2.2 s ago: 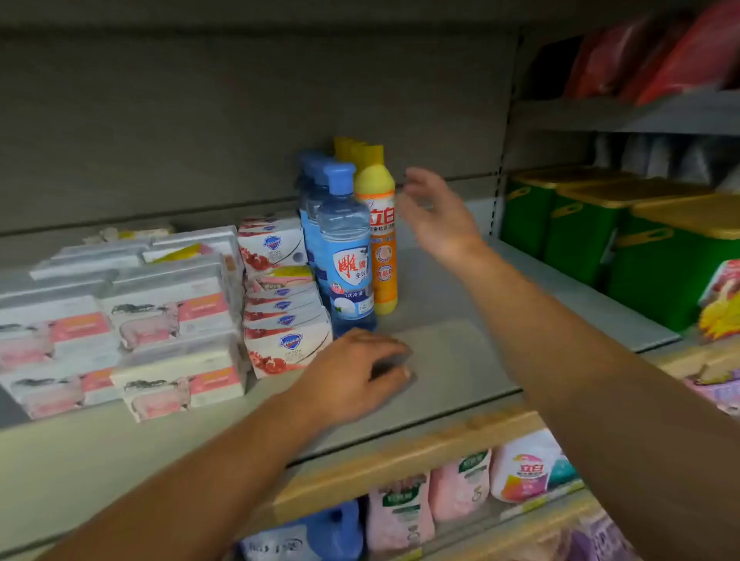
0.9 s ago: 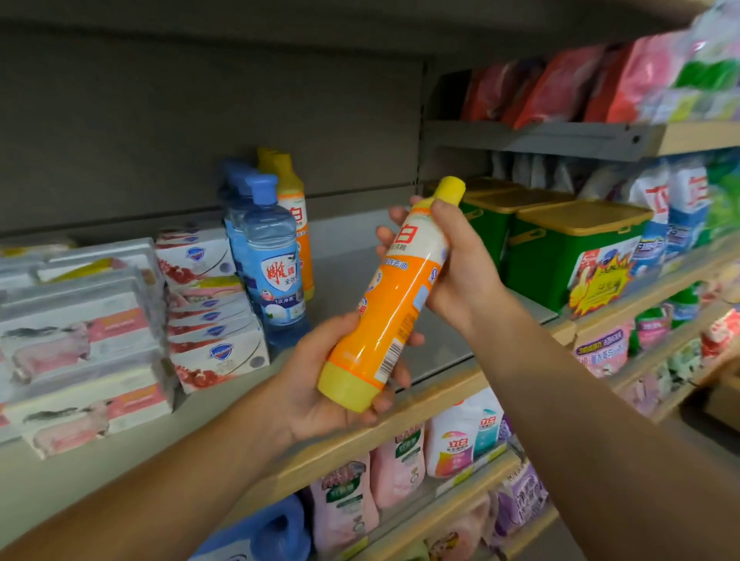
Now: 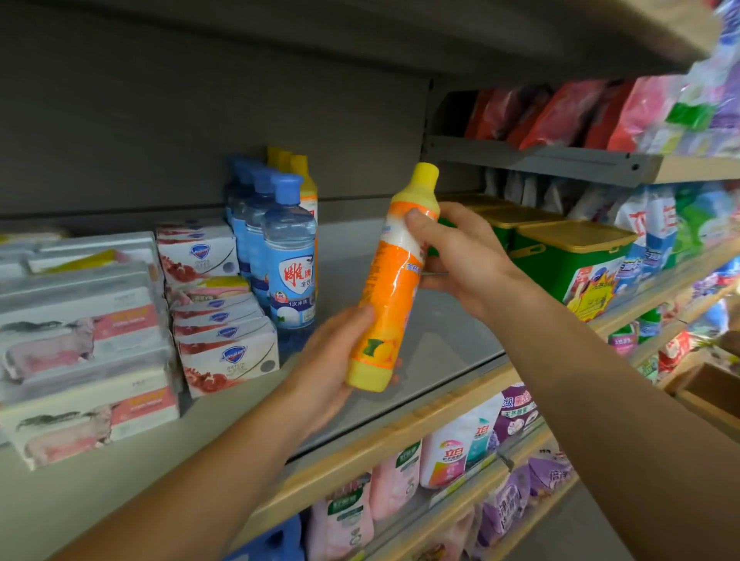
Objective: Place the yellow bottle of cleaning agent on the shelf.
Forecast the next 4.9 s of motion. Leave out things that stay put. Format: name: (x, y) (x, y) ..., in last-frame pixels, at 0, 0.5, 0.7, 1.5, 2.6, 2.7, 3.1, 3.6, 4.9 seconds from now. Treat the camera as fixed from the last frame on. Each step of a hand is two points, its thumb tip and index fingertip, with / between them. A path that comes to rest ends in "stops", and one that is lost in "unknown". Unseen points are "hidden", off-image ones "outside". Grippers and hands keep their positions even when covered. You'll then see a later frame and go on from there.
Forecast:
yellow bottle with orange label: (395, 278) (384, 292) (389, 306) (414, 265) (351, 217) (346, 213) (336, 208) stops
yellow bottle with orange label: (306, 211) (306, 211) (306, 211) (306, 211) (306, 211) (306, 211) (306, 211) (306, 211) (388, 296)
left hand: (378, 306)/(391, 312) (369, 312)/(396, 322) (378, 316)/(410, 335) (387, 358)/(374, 329) (375, 378)/(370, 346) (378, 378)/(371, 346) (376, 379)/(370, 347) (377, 376)/(373, 342) (369, 326)/(392, 340)
right hand: (404, 212)/(414, 212) (401, 217)/(395, 225) (396, 230)/(395, 250) (399, 261)/(412, 232) (341, 261)/(355, 238) (337, 255)/(351, 234) (327, 250)/(343, 232) (306, 177)/(304, 167) (404, 208)/(398, 221)

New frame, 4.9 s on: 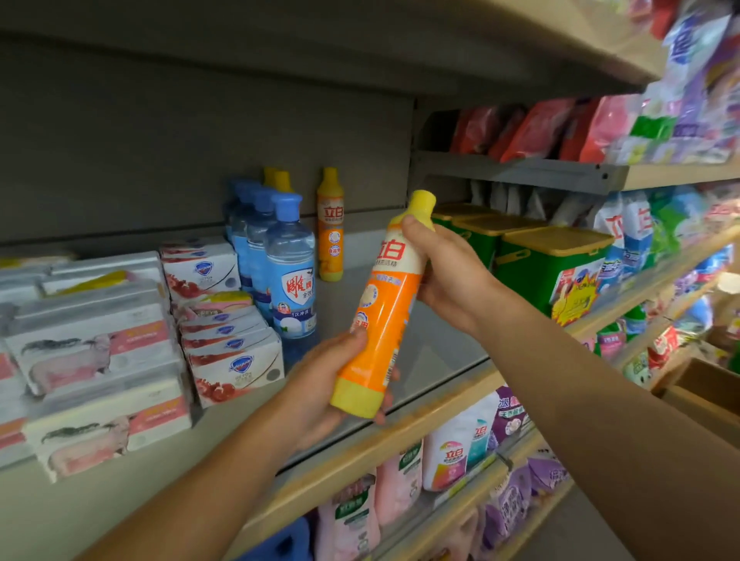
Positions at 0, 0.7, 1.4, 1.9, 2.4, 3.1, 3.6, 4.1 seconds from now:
yellow bottle with orange label: (385, 303) (393, 276) (368, 289) (371, 293) (362, 284) (403, 271) (406, 266) (354, 234)
left hand: (369, 331)/(390, 343) (395, 352)/(372, 315) (346, 320)/(397, 327) (348, 319)/(398, 331) (337, 316)/(371, 325) (377, 384)/(362, 359) (376, 389)/(363, 361) (376, 388)/(365, 353)
right hand: (396, 221)/(391, 233) (389, 204)/(411, 213) (387, 221)/(384, 223) (374, 225)/(380, 232) (374, 226)/(381, 218) (402, 255)/(415, 213) (389, 319)/(410, 285) (349, 273)/(361, 250)

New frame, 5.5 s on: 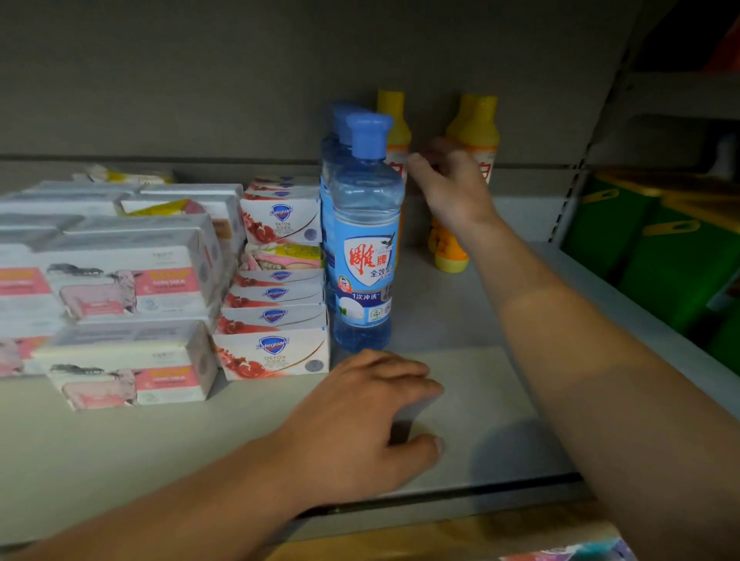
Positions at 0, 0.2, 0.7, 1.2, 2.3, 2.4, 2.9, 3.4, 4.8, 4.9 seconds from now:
yellow bottle with orange label: (395, 150) (395, 150) (423, 192) (492, 275) (443, 400) (462, 359) (410, 331) (444, 326) (628, 290) (623, 276)
left hand: (448, 443)/(454, 371) (447, 442)/(453, 370) (446, 444)/(451, 376) (461, 402)/(432, 329) (416, 390)/(494, 461) (417, 373)/(474, 394) (394, 372)/(488, 397) (444, 416)/(453, 350) (477, 387)/(469, 354) (487, 373)/(480, 341)
right hand: (409, 152)/(415, 147) (380, 157)/(387, 166) (413, 182)/(423, 174) (507, 239)/(511, 232) (532, 224)/(512, 259) (551, 183)/(555, 213) (530, 164)/(506, 177) (497, 170)/(569, 141) (544, 313)/(582, 279) (544, 297)/(581, 265)

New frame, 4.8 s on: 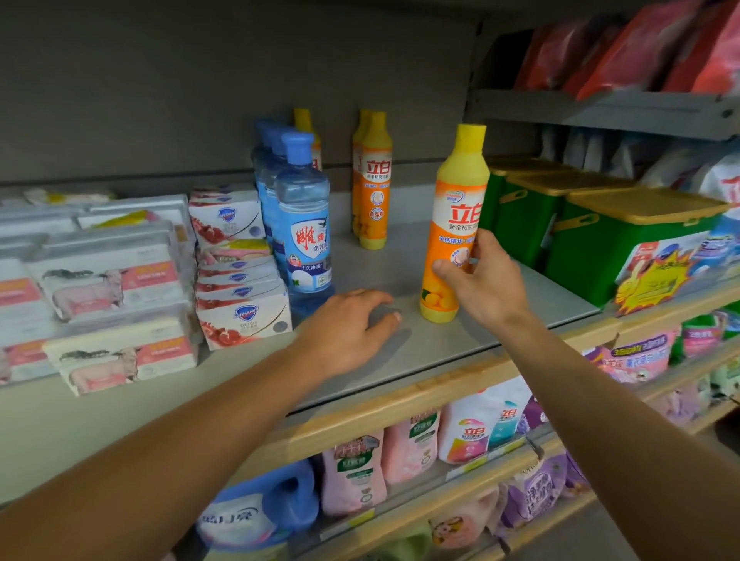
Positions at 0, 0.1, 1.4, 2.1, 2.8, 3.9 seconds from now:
yellow bottle with orange label: (454, 226) (452, 221) (388, 187) (380, 174) stops
yellow bottle with orange label: (308, 139) (308, 139) (308, 139) (308, 139) (309, 132) (363, 188)
left hand: (397, 314)/(391, 298) (403, 305)/(397, 288) (381, 289)/(383, 279) (172, 231)/(153, 218) (185, 231)/(161, 228) (244, 243)/(232, 209)
right hand: (432, 259)/(453, 234) (432, 250)/(453, 226) (373, 235)/(391, 216) (328, 183)/(333, 169) (303, 142)/(307, 142) (364, 139)/(386, 88)

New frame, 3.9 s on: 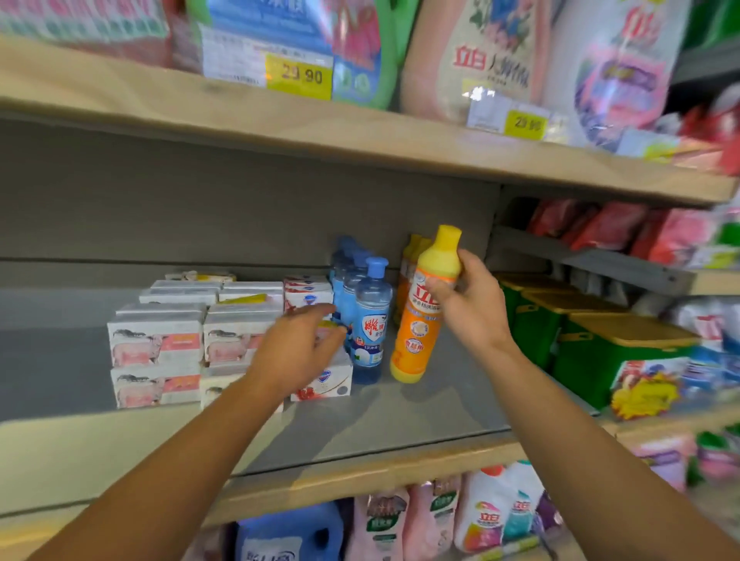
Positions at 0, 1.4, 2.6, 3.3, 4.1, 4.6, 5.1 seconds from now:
yellow bottle with orange label: (424, 305) outside (472, 374) (459, 344) (442, 314) (445, 312) (448, 307)
left hand: (343, 329)/(333, 305) outside (446, 400)/(437, 383) (412, 419)/(404, 399) (409, 417)/(406, 395) stops
right hand: (428, 278)/(442, 250) (433, 420)/(412, 417) (447, 322)/(468, 297) (445, 388)/(459, 364) (429, 343)/(442, 329) (428, 342)/(441, 328) (429, 349)/(449, 331)

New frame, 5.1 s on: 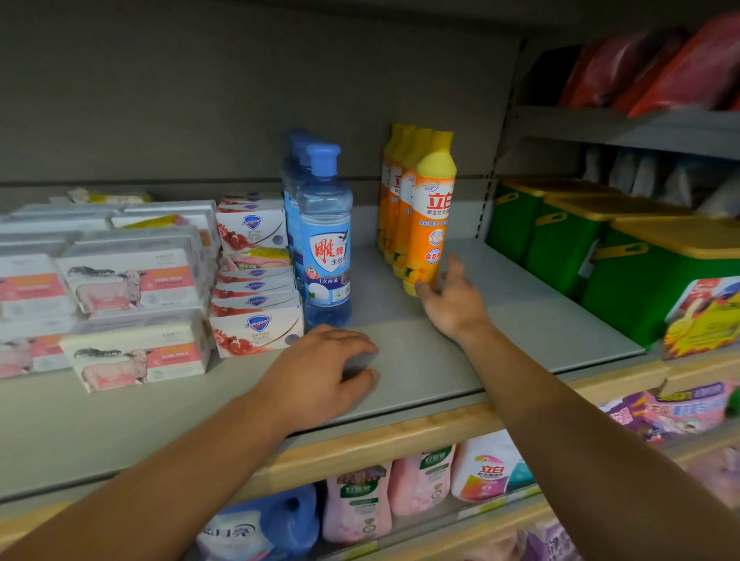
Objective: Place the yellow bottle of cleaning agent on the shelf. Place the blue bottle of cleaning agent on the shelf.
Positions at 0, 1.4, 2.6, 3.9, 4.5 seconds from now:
clear blue bottle with blue cap: (325, 238) (387, 287) (417, 299) (401, 267) (371, 226)
left hand: (377, 371)/(378, 340) (380, 257)/(374, 252) (388, 261)/(389, 260) (322, 252)/(319, 218) (217, 255)/(187, 229)
right hand: (416, 279)/(445, 255) (427, 339)/(425, 298) (466, 325)/(420, 334) (388, 324)/(412, 278) (359, 267)/(386, 244)

